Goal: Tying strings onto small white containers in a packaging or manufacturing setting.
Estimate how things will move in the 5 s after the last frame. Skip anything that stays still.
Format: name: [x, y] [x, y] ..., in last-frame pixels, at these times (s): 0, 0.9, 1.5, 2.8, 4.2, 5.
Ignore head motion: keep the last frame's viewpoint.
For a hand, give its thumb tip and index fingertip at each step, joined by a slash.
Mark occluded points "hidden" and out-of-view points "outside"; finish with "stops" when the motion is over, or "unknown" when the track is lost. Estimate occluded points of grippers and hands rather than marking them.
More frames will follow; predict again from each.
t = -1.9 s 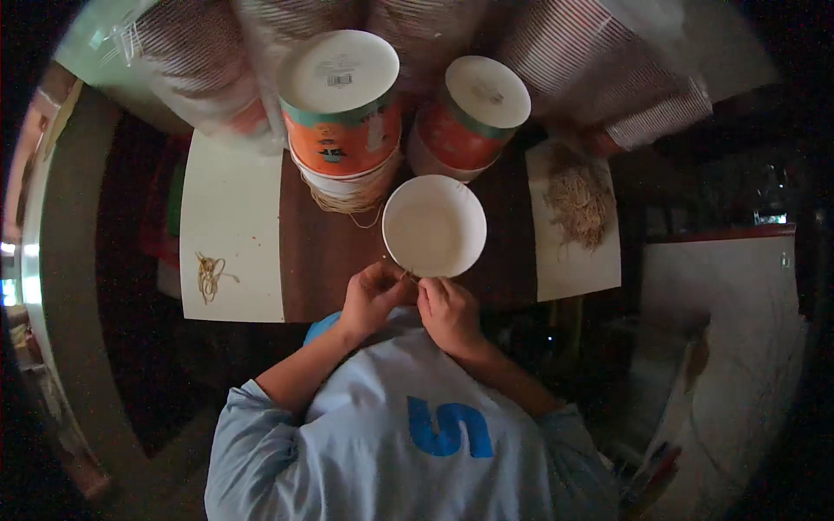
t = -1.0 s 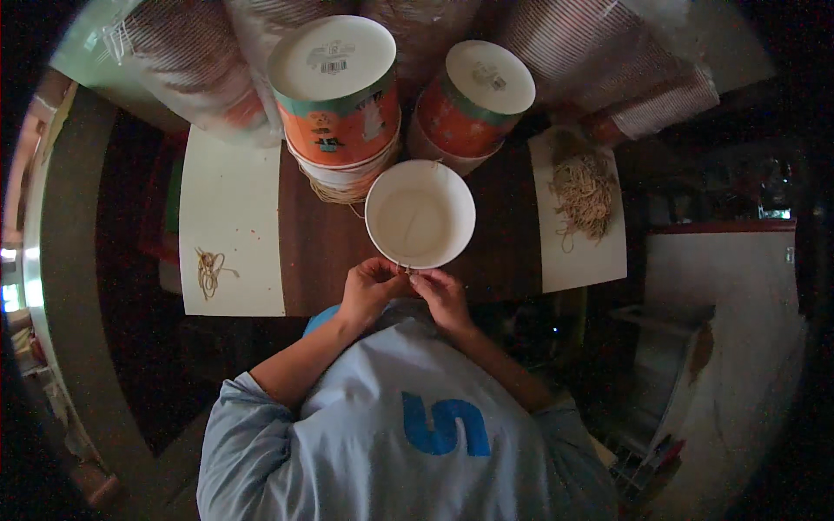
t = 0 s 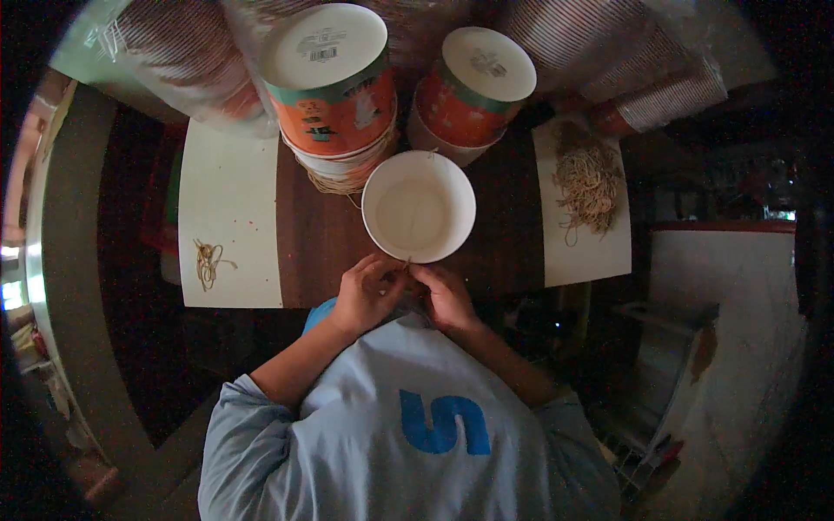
orange paper bucket with white interior: [418, 207] [419, 206] [412, 206] [407, 219] [328, 61] [330, 82]
piece of tan twine: [408, 263] [404, 262] [406, 266] [391, 268] hidden hidden
left hand: [401, 278]/[403, 265] [393, 262]/[400, 265] [393, 264]/[400, 269] [378, 284]/[378, 283] [322, 124]/[250, 58] [438, 179]/[420, 145]
right hand: [417, 265]/[406, 264] [417, 263]/[410, 260] [422, 261]/[423, 256] [415, 277]/[415, 265] [419, 120]/[408, 71] [477, 99]/[485, 87]

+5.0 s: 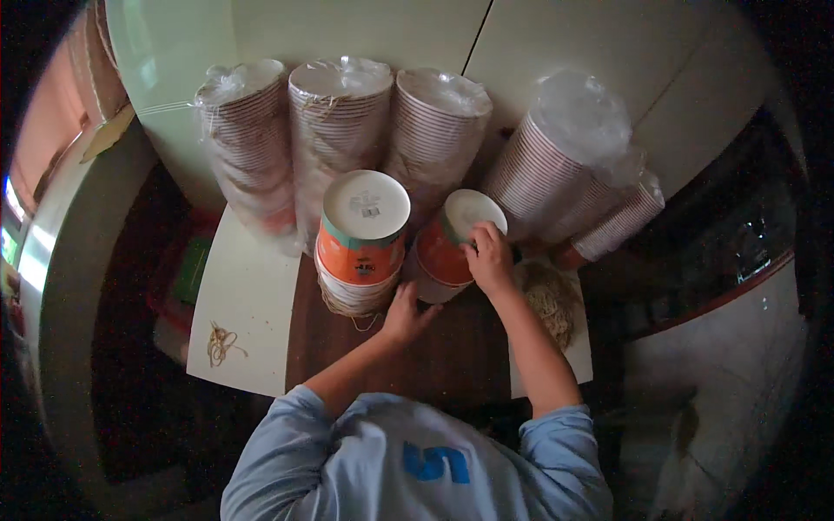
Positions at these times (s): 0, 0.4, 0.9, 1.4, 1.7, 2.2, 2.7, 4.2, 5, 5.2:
orange paper bucket with white interior: [463, 237] [540, 219] [445, 327] [415, 362] [408, 366] [405, 363] [410, 358] stops
piece of tan twine: hidden hidden hidden hidden hidden [530, 353] [486, 351] [429, 358] [436, 363] [455, 346]
left hand: [432, 312]/[419, 284] [433, 306]/[428, 291] [402, 324]/[407, 301] [394, 336]/[401, 322] [373, 345]/[376, 340] [370, 347]/[370, 332] [399, 351]/[404, 346] [433, 371]/[443, 372] [424, 366]/[434, 370] [422, 364]/[435, 368]
right hand: [465, 248]/[472, 238] [584, 245]/[588, 243] [493, 345]/[486, 332] [449, 352]/[451, 347] [467, 354]/[469, 355] [523, 367]/[527, 365] [491, 358]/[492, 358] [433, 393]/[436, 356] [436, 376]/[436, 356] [443, 372]/[442, 358]

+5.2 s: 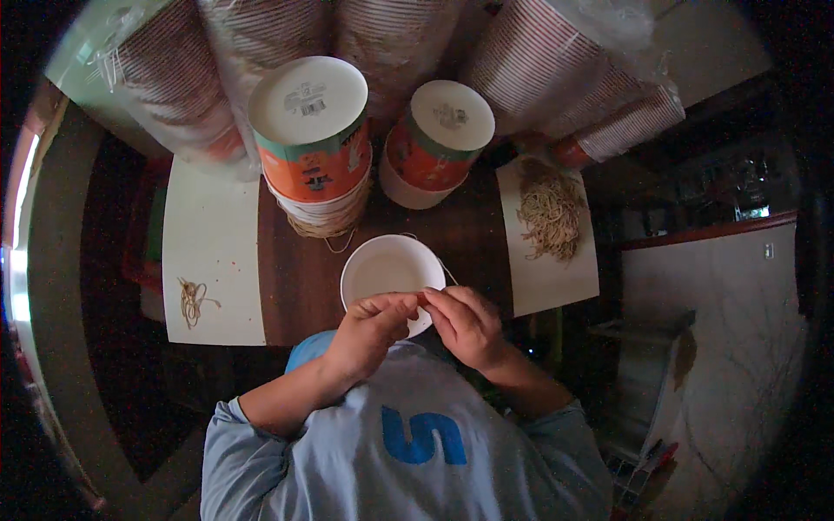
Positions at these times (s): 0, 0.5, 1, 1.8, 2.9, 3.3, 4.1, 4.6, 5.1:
orange paper bucket with white interior: [392, 284] [392, 284] [392, 284] [392, 284] [401, 288] [401, 288] [399, 288] [406, 284] [419, 291]
piece of tan twine: [446, 274] [456, 273] [458, 281] [453, 289] [423, 241] [428, 242] [427, 242] [355, 283] [363, 286]
left hand: [407, 300]/[423, 301] [407, 298]/[422, 308] [415, 320]/[423, 319] [403, 318]/[403, 304] [350, 272]/[351, 257] [345, 266]/[351, 255] [356, 266]/[362, 256] [363, 263]/[370, 255] [348, 286]/[355, 289]
right hand: [433, 306]/[431, 291] [442, 315]/[440, 308] [441, 324]/[434, 315] [443, 335]/[446, 329] [376, 263]/[379, 260] [374, 262]/[375, 257] [372, 261]/[373, 256] [372, 264]/[375, 257] [407, 349]/[401, 342]

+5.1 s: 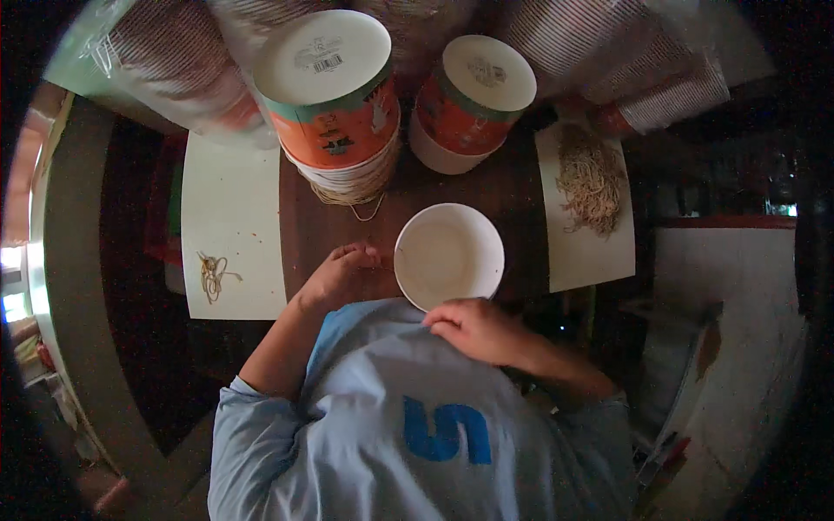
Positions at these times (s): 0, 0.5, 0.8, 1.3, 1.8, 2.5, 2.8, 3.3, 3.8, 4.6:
orange paper bucket with white interior: [450, 259] [457, 219] [454, 215] [449, 211] [447, 212] [411, 208] stops
piece of tan twine: [388, 254] [406, 251] [408, 257] [408, 261] [414, 258] [407, 268] stops
left hand: [373, 255]/[380, 258] [402, 263]/[408, 267] [404, 273]/[406, 270] [402, 283]/[400, 278] [404, 278]/[409, 260] [404, 272]/[405, 269] [406, 272]/[409, 273] [405, 274]/[409, 281] [406, 276]/[405, 281] [402, 284]/[402, 270]
right hand: [435, 322]/[429, 316] [418, 311]/[414, 303] [420, 292]/[424, 282] [410, 279]/[413, 272] [409, 283]/[408, 276] [417, 271]/[419, 266] [415, 269]/[413, 264] [414, 270]/[406, 269] stops

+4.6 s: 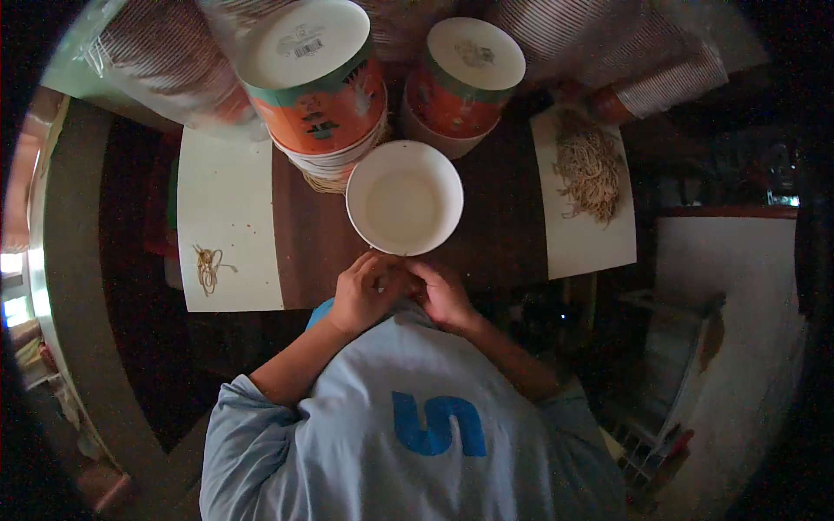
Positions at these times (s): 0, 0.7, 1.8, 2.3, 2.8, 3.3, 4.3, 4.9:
orange paper bucket with white interior: [404, 198] [405, 199] [402, 203] [397, 213] [397, 236] [432, 250] stops
piece of tan twine: [403, 258] [404, 263] [394, 271] [394, 280] [408, 274] [424, 266] [396, 297] [397, 272]
left hand: [397, 275]/[397, 260] [395, 268]/[397, 267] [389, 287]/[392, 285] [386, 303]/[391, 298] [378, 322]/[382, 320] [348, 259]/[352, 262] [388, 286]/[396, 299] [379, 261]/[396, 278]
right hand: [411, 261]/[400, 259] [411, 257]/[401, 252] [420, 263]/[421, 260] [403, 287]/[398, 279] [437, 279]/[437, 273] [443, 275]/[432, 232] [402, 302]/[386, 246] [406, 276]/[404, 266]

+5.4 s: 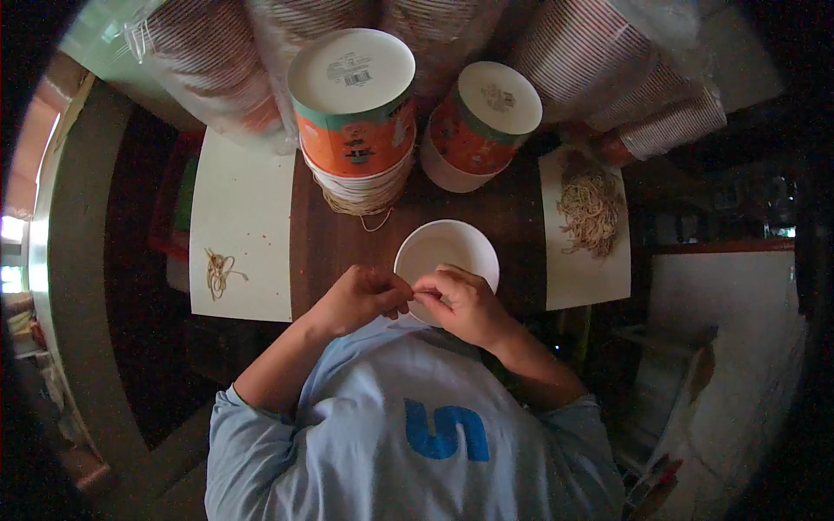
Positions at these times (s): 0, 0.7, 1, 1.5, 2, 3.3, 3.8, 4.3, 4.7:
piece of tan twine: [414, 293] [407, 267] [414, 248] [410, 247] [412, 262] [410, 274] [414, 247] stops
left hand: [407, 292]/[410, 302] [397, 286]/[407, 270] [374, 262]/[379, 250] [383, 253]/[386, 244] [397, 253]/[404, 266] [401, 285]/[408, 277] [384, 255]/[386, 243] [392, 250]/[397, 239] [395, 254]/[402, 240]
right hand: [422, 296]/[423, 288] [417, 270]/[417, 267] [420, 249]/[420, 247] [415, 249]/[416, 247] [425, 264]/[426, 260] [419, 278]/[421, 273] [416, 251]/[416, 247] stops

